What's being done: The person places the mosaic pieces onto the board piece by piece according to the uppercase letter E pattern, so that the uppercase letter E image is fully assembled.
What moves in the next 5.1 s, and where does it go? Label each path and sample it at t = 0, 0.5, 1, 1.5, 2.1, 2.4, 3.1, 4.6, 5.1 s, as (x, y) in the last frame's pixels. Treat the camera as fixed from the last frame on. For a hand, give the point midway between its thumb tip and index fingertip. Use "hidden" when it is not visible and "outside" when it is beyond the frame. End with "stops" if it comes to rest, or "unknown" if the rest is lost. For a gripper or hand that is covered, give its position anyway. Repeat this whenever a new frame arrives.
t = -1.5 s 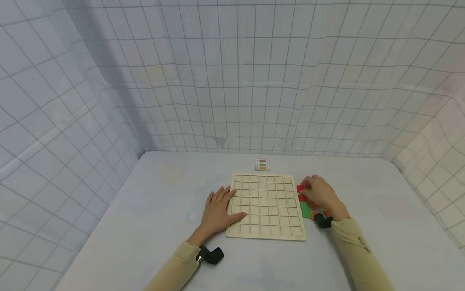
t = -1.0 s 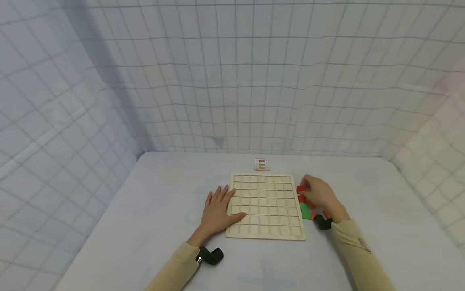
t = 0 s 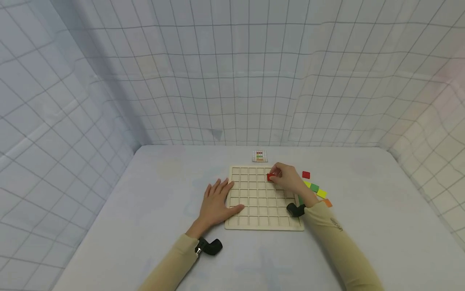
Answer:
red square tile: (270, 177) (252, 178) stops
red square tile: (306, 175) (306, 175) (306, 175) (306, 175) (306, 175) (306, 174) (306, 174) (288, 175) (262, 179)
right hand: (263, 176) (247, 177) (247, 177) (247, 178) (259, 181) (283, 176) (298, 176) (280, 176) (255, 178)

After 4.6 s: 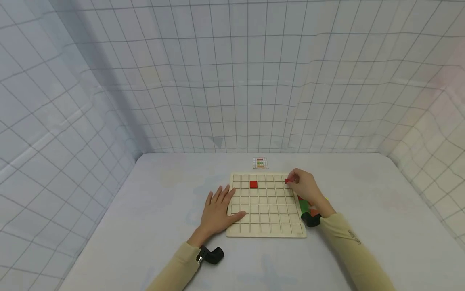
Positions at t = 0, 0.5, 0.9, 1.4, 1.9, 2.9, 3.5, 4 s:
red square tile: (288, 181) (262, 185) stops
right hand: (281, 182) (256, 184) (256, 183) (256, 186) (264, 190) (293, 199) stops

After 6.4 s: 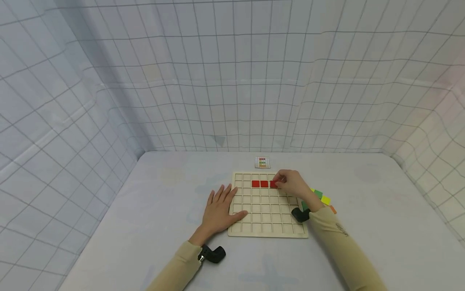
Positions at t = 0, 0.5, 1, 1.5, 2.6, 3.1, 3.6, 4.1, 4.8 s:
yellow square tile: (312, 190) (312, 190) (312, 190) (312, 190) (311, 190) (309, 191) (301, 188) (268, 197) (259, 195)
right hand: (268, 183) (267, 184) (281, 182) (311, 186) (304, 191) (303, 191) (293, 188) (263, 197) (254, 193)

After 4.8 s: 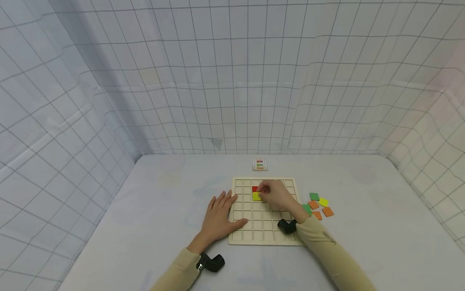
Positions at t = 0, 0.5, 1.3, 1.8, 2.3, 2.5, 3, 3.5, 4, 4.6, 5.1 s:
green square tile: (315, 196) (315, 196) (315, 196) (315, 196) (314, 196) (313, 196) (313, 196) (313, 195) (309, 189) (278, 203) (258, 204)
right hand: (251, 195) (251, 198) (264, 204) (302, 195) (307, 199) (307, 199) (307, 198) (307, 195) (302, 190) (273, 204) (253, 204)

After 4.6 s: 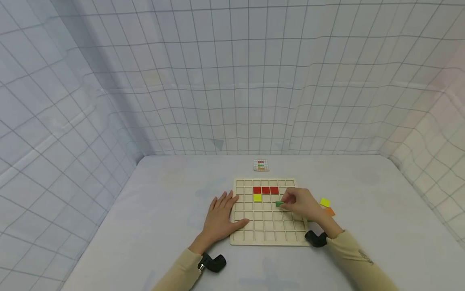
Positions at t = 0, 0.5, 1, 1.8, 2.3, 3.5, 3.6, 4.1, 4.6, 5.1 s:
green square tile: (279, 204) (259, 205) stops
green square tile: (308, 209) (308, 209) (308, 209) (308, 209) (308, 209) (308, 208) (308, 208) (308, 206) (286, 203) (268, 206)
right hand: (274, 205) (254, 205) (252, 205) (261, 209) (295, 208) (300, 210) (299, 210) (299, 207) (279, 203) (262, 204)

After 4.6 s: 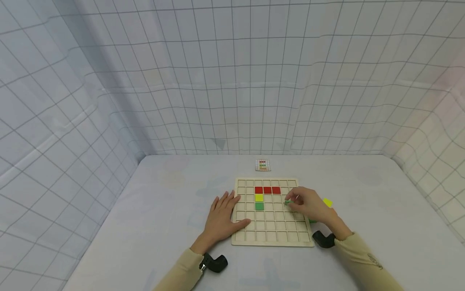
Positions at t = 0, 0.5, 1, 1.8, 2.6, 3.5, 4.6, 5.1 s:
green square tile: (288, 203) (269, 206) stops
green square tile: (312, 221) hidden hidden hidden (312, 216) (309, 208) (277, 206) (278, 207)
right hand: (280, 204) (263, 205) (263, 205) (277, 211) (304, 219) (300, 211) (273, 205) (273, 207)

